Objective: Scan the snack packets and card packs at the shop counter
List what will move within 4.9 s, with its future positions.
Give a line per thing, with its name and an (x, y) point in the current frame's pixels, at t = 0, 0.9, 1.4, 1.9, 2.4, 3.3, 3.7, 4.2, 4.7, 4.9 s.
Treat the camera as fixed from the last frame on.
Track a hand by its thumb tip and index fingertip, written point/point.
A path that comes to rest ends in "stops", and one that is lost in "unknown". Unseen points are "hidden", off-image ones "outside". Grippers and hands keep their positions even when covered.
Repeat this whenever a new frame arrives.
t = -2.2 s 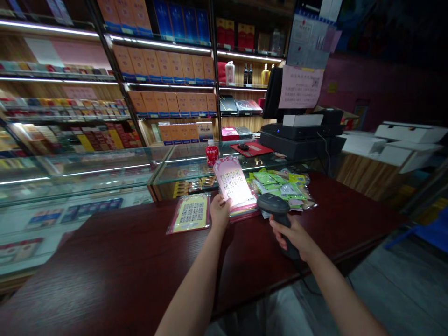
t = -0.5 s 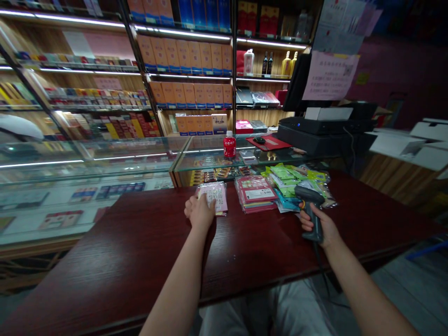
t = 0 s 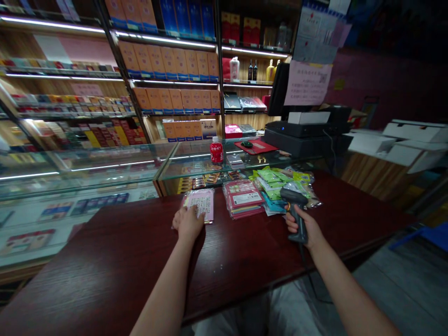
red packet with white label: (242, 194) (242, 194) (241, 192) (241, 190) (240, 179) (238, 178) (238, 179) (241, 180) (212, 192) (201, 200)
left hand: (202, 213)/(195, 206) (238, 197)/(230, 204) (233, 194)/(228, 202) (234, 195)/(229, 195) (235, 193)/(229, 190) (233, 193)/(228, 191) (233, 193)/(228, 191) (235, 193)/(230, 190) (203, 202)/(200, 200) (192, 207)/(190, 206)
right hand: (293, 206)/(287, 208) (292, 203)/(286, 207) (292, 205)/(287, 207) (292, 205)/(287, 208) (290, 207)/(285, 207) (281, 213)/(281, 213) (298, 198)/(291, 202) (296, 200)/(291, 202) stops

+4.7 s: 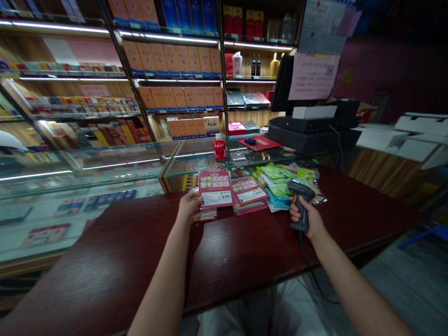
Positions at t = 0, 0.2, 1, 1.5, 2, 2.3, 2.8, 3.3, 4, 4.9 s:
dark gray barcode scanner: (302, 199) (301, 200) (301, 200) (302, 199) (301, 198) (301, 198) (301, 198) (293, 205) (294, 208) (301, 195)
red packet with white label: (215, 189) (203, 196) (196, 201) stops
red packet with white label: (248, 191) (248, 191) (248, 191) (248, 191) (248, 191) (248, 191) (245, 180) stops
left hand: (207, 198)/(203, 196) (196, 203)/(194, 202) (212, 204)/(208, 204) (223, 199)/(220, 197) (245, 196)/(233, 198) (238, 196)/(233, 200) (238, 189)/(233, 190) (240, 190)/(236, 190) (239, 190)/(235, 191) (235, 187)/(232, 187)
right hand: (298, 198)/(293, 200) (298, 198)/(293, 200) (298, 199)/(293, 200) (298, 198)/(292, 200) (298, 196)/(292, 199) (298, 196)/(293, 199) (298, 196)/(293, 200) (284, 210)/(286, 208) (285, 211)/(286, 212) (301, 196)/(291, 197)

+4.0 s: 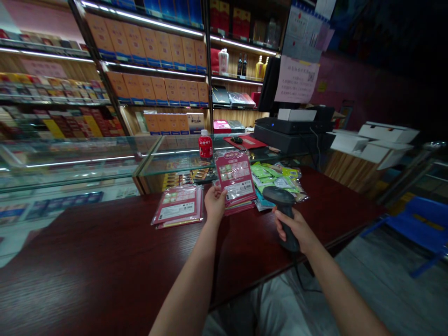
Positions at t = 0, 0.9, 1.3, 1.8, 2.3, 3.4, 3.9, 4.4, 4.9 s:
dark gray barcode scanner: (283, 207) (289, 194) stops
red packet with white label: (236, 178) (233, 176) (197, 176) (183, 205) stops
red packet with white label: hidden (238, 192) (238, 192) (238, 192) (238, 192) (238, 192) (238, 192) (235, 190) (232, 181)
left hand: (226, 191)/(222, 191) (222, 187)/(219, 187) (182, 187)/(183, 186) (160, 211)/(157, 210) (177, 207)/(165, 209) (229, 198)/(218, 198) (227, 195)/(223, 201) (226, 193)/(221, 197) (223, 185)/(217, 188)
right hand: (275, 211)/(275, 211) (289, 196)/(279, 196) stops

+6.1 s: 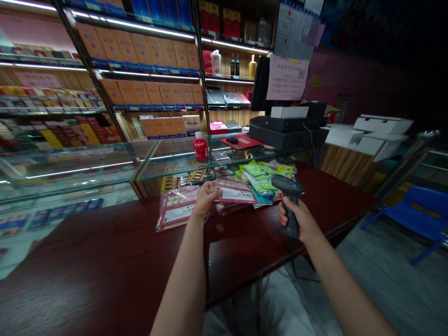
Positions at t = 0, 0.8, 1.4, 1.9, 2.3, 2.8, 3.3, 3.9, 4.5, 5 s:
dark gray barcode scanner: (289, 195) (273, 204) (274, 206) (275, 207) (279, 192) stops
red packet with white label: (232, 191) (224, 175) (226, 179) (227, 179) (226, 178) (218, 171) (186, 195) (181, 205) (177, 208) (177, 208)
left hand: (224, 191)/(212, 186) (220, 190)/(217, 188) (222, 191)/(218, 189) (222, 191)/(218, 189) (221, 191)/(219, 188) (211, 188)/(211, 184) (172, 207)/(176, 201) (188, 206)/(182, 203) (193, 210)/(173, 210) (208, 204)/(202, 200)
right hand: (282, 199)/(278, 197) (263, 213)/(268, 210) (263, 213)/(267, 214) (266, 213)/(268, 213) (273, 193)/(271, 194) stops

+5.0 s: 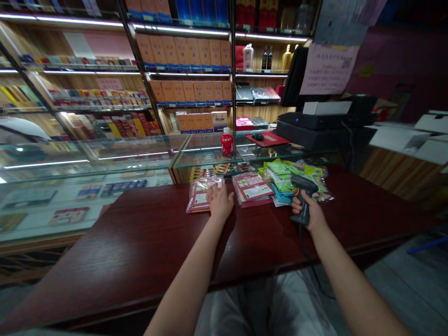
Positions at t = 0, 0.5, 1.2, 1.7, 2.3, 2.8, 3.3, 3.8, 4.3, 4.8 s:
dark gray barcode scanner: (305, 192) (306, 192) (304, 192) (307, 190) (295, 197) (298, 199) (303, 192) (306, 190) stops
red packet with white label: (253, 187) (253, 187) (253, 187) (248, 182) (249, 167) (247, 168) (248, 168) (245, 171) (215, 184) (211, 190)
left hand: (232, 193)/(226, 189) (251, 193)/(238, 193) (248, 194)/(239, 190) (250, 189)/(243, 190) (244, 185)/(241, 183) (242, 184)/(238, 184) (243, 185)/(239, 184) (236, 183)/(236, 180) (202, 191)/(205, 189) (222, 195)/(223, 192)
right hand: (301, 192)/(296, 192) (302, 190)/(297, 192) (301, 189)/(297, 191) (303, 189)/(298, 191) (287, 201)/(286, 198) (288, 205)/(290, 205) (299, 192)/(294, 195) (305, 188)/(298, 191) stops

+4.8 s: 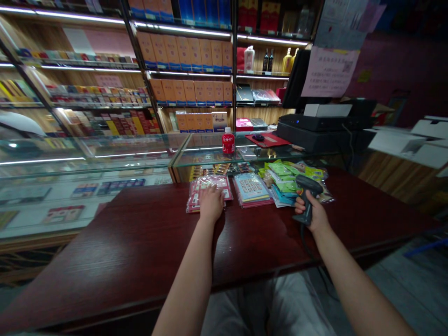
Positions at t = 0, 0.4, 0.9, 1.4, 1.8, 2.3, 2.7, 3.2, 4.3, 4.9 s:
dark gray barcode scanner: (309, 193) (309, 193) (310, 191) (308, 191) (309, 192) (304, 201) (305, 206) (307, 192) stops
light blue card pack: (251, 187) (251, 187) (251, 187) (251, 187) (259, 177) (258, 166) (258, 167) (258, 167) (231, 175) (218, 187)
left hand: (222, 195)/(223, 192) (223, 195)/(222, 198) (250, 188)/(240, 187) (247, 193)/(237, 190) (255, 190)/(249, 188) (254, 185)/(252, 184) (255, 186)/(251, 185) (254, 185)/(251, 185) (216, 187)/(219, 184) (219, 193)/(220, 190)
right hand: (305, 191)/(300, 193) (306, 191)/(300, 193) (306, 190)/(301, 193) (305, 189)/(298, 192) (306, 190)/(300, 193) (296, 205)/(296, 203) (296, 211)/(299, 212) (301, 192)/(298, 194) stops

